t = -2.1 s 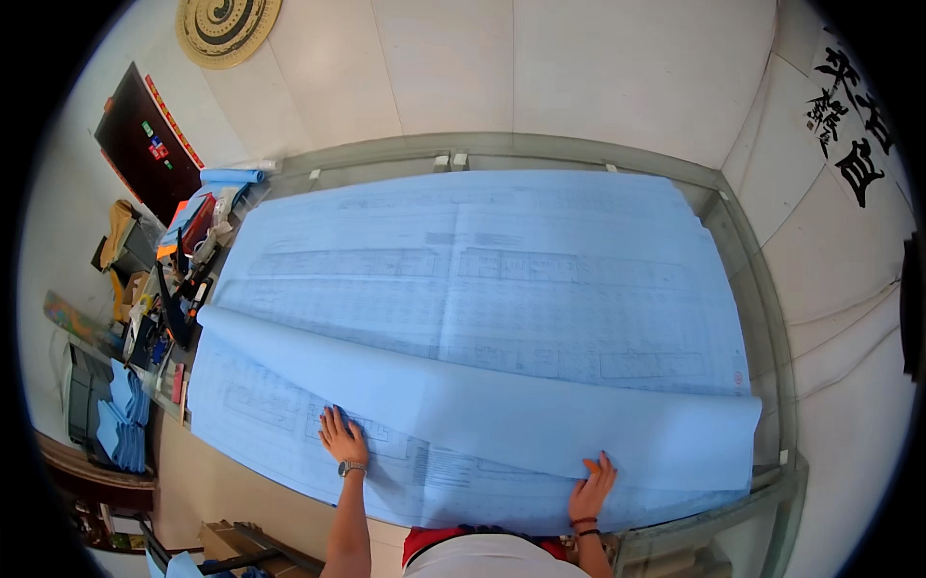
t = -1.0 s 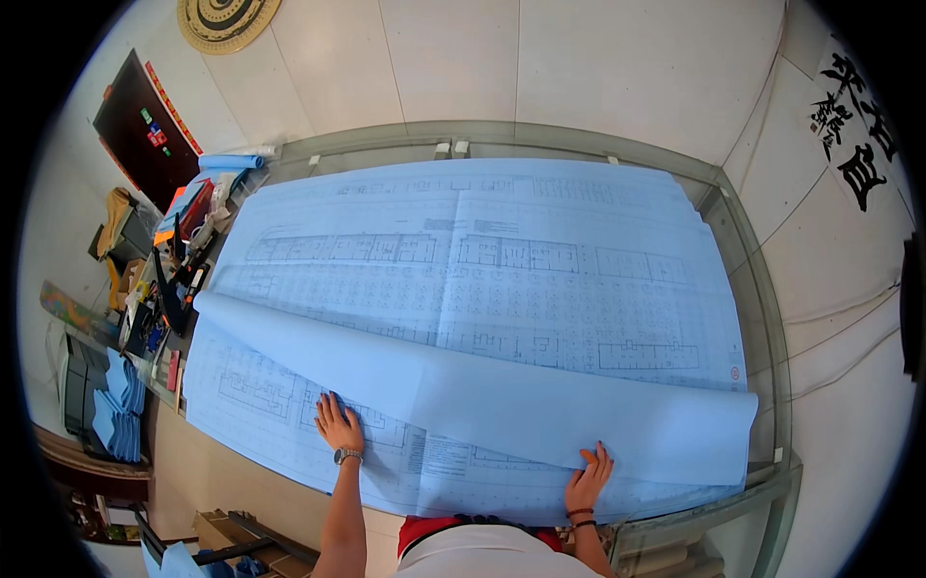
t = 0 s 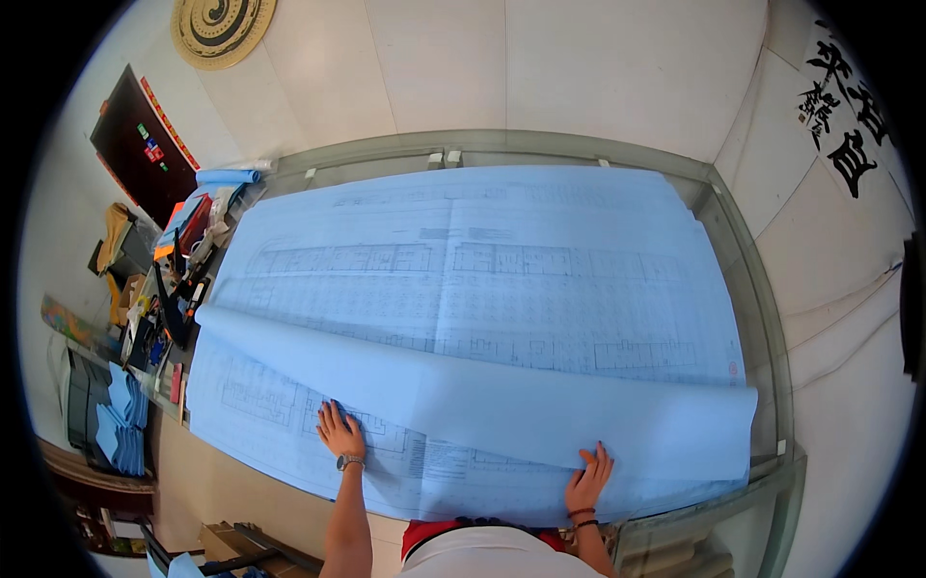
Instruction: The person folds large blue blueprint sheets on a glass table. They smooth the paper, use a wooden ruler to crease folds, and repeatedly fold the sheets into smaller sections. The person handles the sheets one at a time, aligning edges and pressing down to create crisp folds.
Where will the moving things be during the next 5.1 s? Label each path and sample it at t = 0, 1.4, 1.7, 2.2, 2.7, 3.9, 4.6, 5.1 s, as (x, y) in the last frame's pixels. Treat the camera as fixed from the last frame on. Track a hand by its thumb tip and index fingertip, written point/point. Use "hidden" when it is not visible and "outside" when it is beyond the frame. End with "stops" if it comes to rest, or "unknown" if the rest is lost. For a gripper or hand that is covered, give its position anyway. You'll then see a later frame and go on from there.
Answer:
large blue blueprint sheet: (428, 402) (431, 398) (433, 402) (431, 423) (436, 440) (445, 452) stops
left hand: (347, 417)/(332, 403) (335, 368)/(306, 349) (406, 374)/(382, 345) (435, 386)/(425, 368) (447, 375)/(437, 350) (467, 327)/(446, 299) unknown
right hand: (583, 470)/(584, 454) (583, 471)/(583, 458) (590, 474)/(586, 459) (616, 476)/(607, 463) (629, 439)/(633, 419) (596, 301)/(599, 286) (580, 227)/(596, 213) (580, 227)/(594, 215)

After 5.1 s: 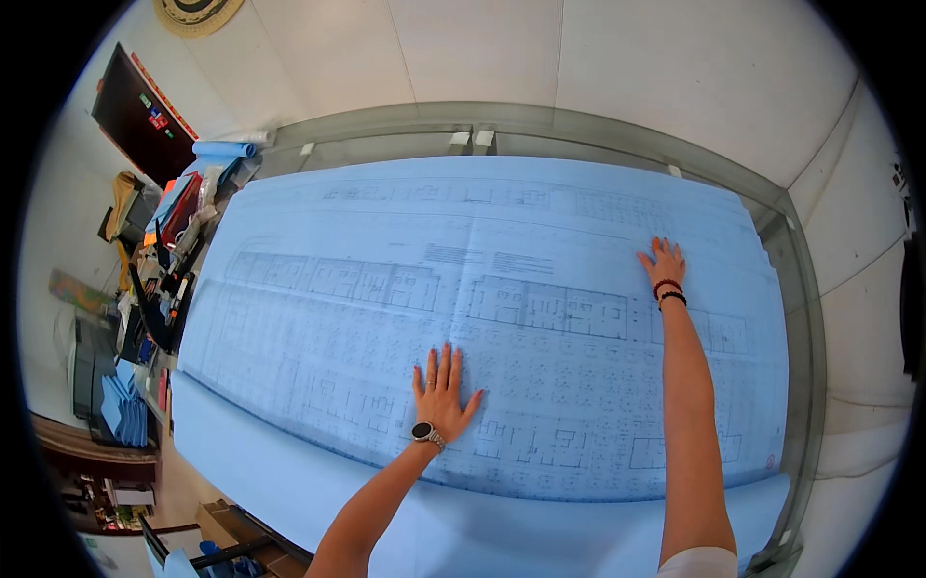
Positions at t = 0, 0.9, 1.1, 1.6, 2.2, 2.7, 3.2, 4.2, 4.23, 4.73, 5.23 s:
large blue blueprint sheet: (453, 341) (456, 340) (456, 340) (455, 347) (453, 350) (440, 379) (440, 396) (450, 392) (450, 391) stops
right hand: (638, 254)/(656, 239) (656, 277)/(662, 269) (663, 293)/(669, 287) (677, 309)/(676, 311) (705, 392)/(706, 390) (684, 468)/(674, 455) (653, 465)/(647, 437) (536, 369)/(551, 336) (538, 369)/(553, 336) (649, 371)/(672, 347) unknown

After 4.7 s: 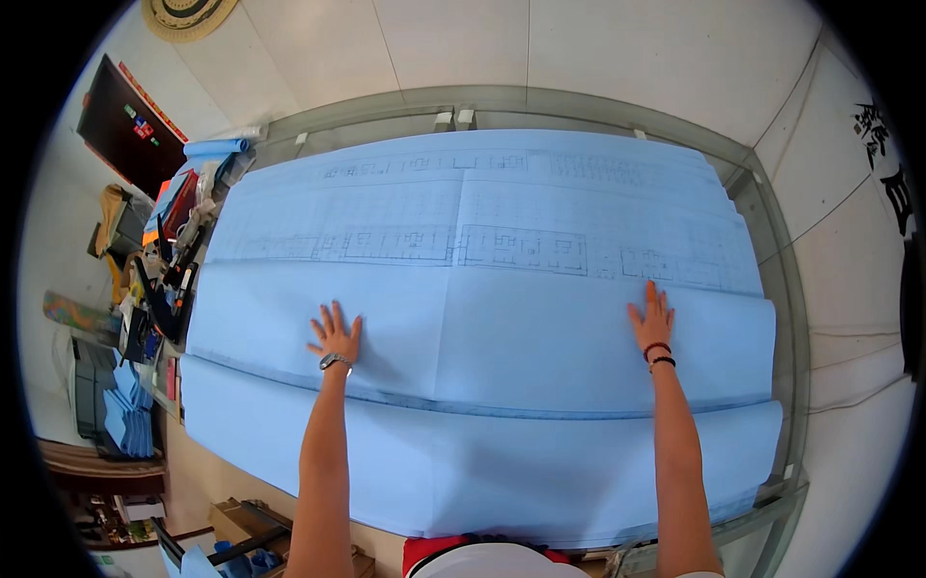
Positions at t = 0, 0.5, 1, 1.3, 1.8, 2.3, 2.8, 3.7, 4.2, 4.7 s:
large blue blueprint sheet: (446, 335) (444, 335) (442, 334) (443, 335) (446, 333) (449, 333) (447, 326) (442, 393) (432, 463) (444, 469)

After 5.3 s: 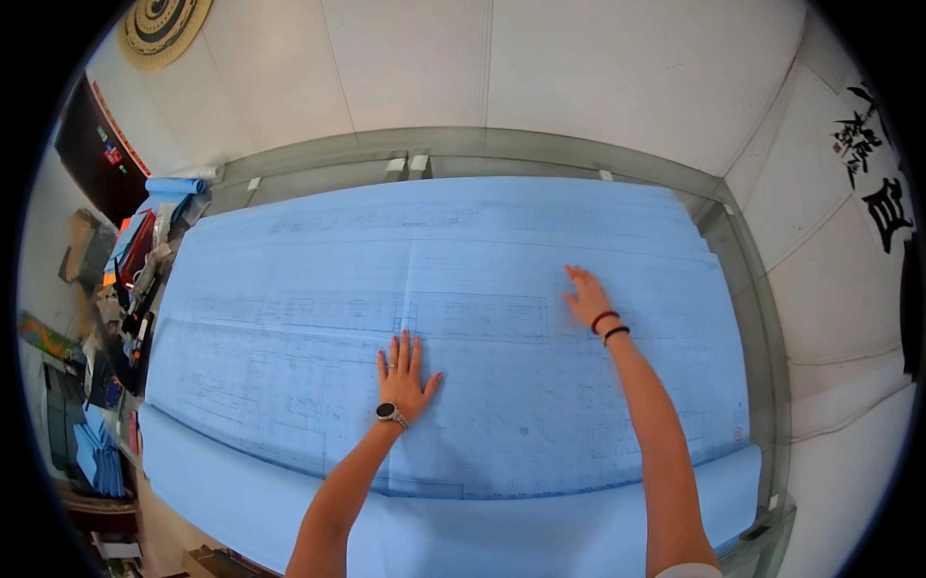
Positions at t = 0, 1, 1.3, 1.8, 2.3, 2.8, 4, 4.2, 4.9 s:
large blue blueprint sheet: (411, 344) (409, 346) (406, 343) (407, 344) (409, 346) (381, 376) (394, 407) stops
right hand: (564, 293)/(568, 266) (579, 251)/(590, 247) (582, 256)/(590, 255) (595, 279)/(598, 268) (614, 299)/(602, 276) (625, 421)/(600, 415) (495, 369)/(509, 336) (542, 367)/(562, 332) (615, 364)/(614, 361)

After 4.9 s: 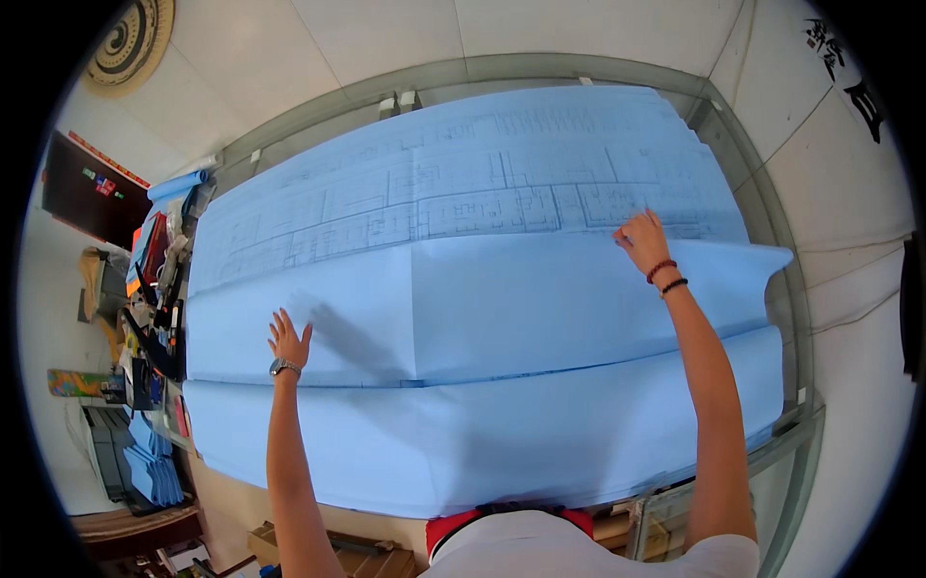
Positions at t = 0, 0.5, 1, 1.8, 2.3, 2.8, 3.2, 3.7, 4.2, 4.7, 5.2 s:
large blue blueprint sheet: (415, 311) (409, 342) (407, 379) (423, 444) (434, 446) (436, 446) (445, 438) stops
large blue blueprint sheet: (415, 199) (415, 199) (415, 199) (415, 199) (415, 199) (415, 199) (415, 199) (415, 199) (415, 199) (421, 251) (427, 258)
left hand: (310, 324)/(280, 307) (367, 295)/(345, 235) (350, 339)/(353, 329) (422, 508)/(428, 484) (436, 423)/(422, 377) (417, 429)/(399, 379) (441, 325)/(416, 287) (453, 300)/(423, 267) stops
right hand: (620, 242)/(619, 239) (678, 285)/(676, 280) (701, 348)/(698, 341) (637, 432)/(632, 408) (554, 416)/(553, 370) (562, 405)/(562, 367) (564, 325)/(562, 293) (572, 190)/(572, 167) (566, 150)/(574, 135) stops

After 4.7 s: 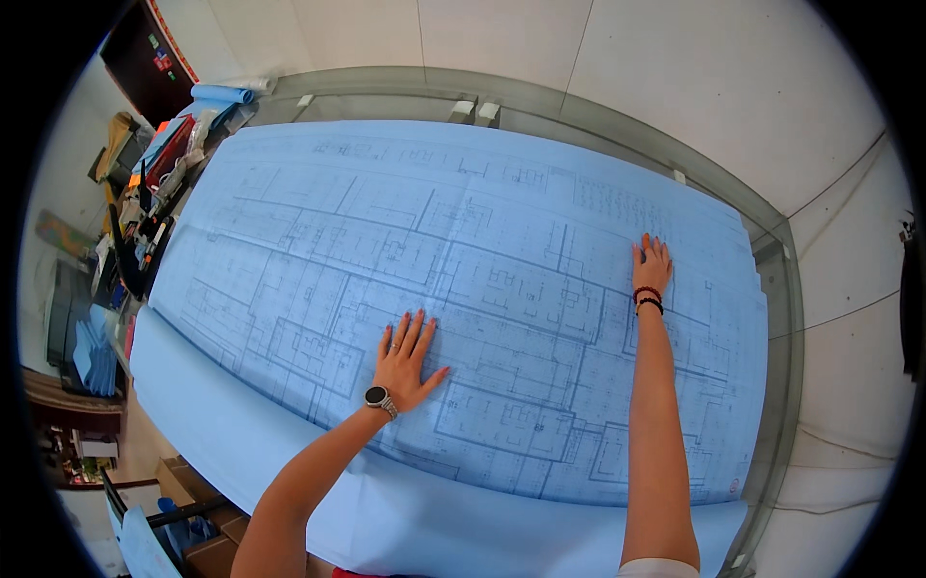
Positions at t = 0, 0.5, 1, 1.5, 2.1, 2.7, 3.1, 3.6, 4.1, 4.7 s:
large blue blueprint sheet: (434, 306) (437, 307) (433, 306) (436, 302) (428, 307) (428, 314) (419, 320) (401, 358) (405, 379) (407, 368)
right hand: (635, 244)/(646, 235) (635, 243)/(646, 236) (633, 244)/(643, 240) (632, 242)/(642, 241) (642, 273)/(649, 263) (664, 335)/(667, 313) (677, 408)/(670, 398) (645, 468)/(643, 467) (576, 420)/(593, 383) (481, 350)/(506, 315)

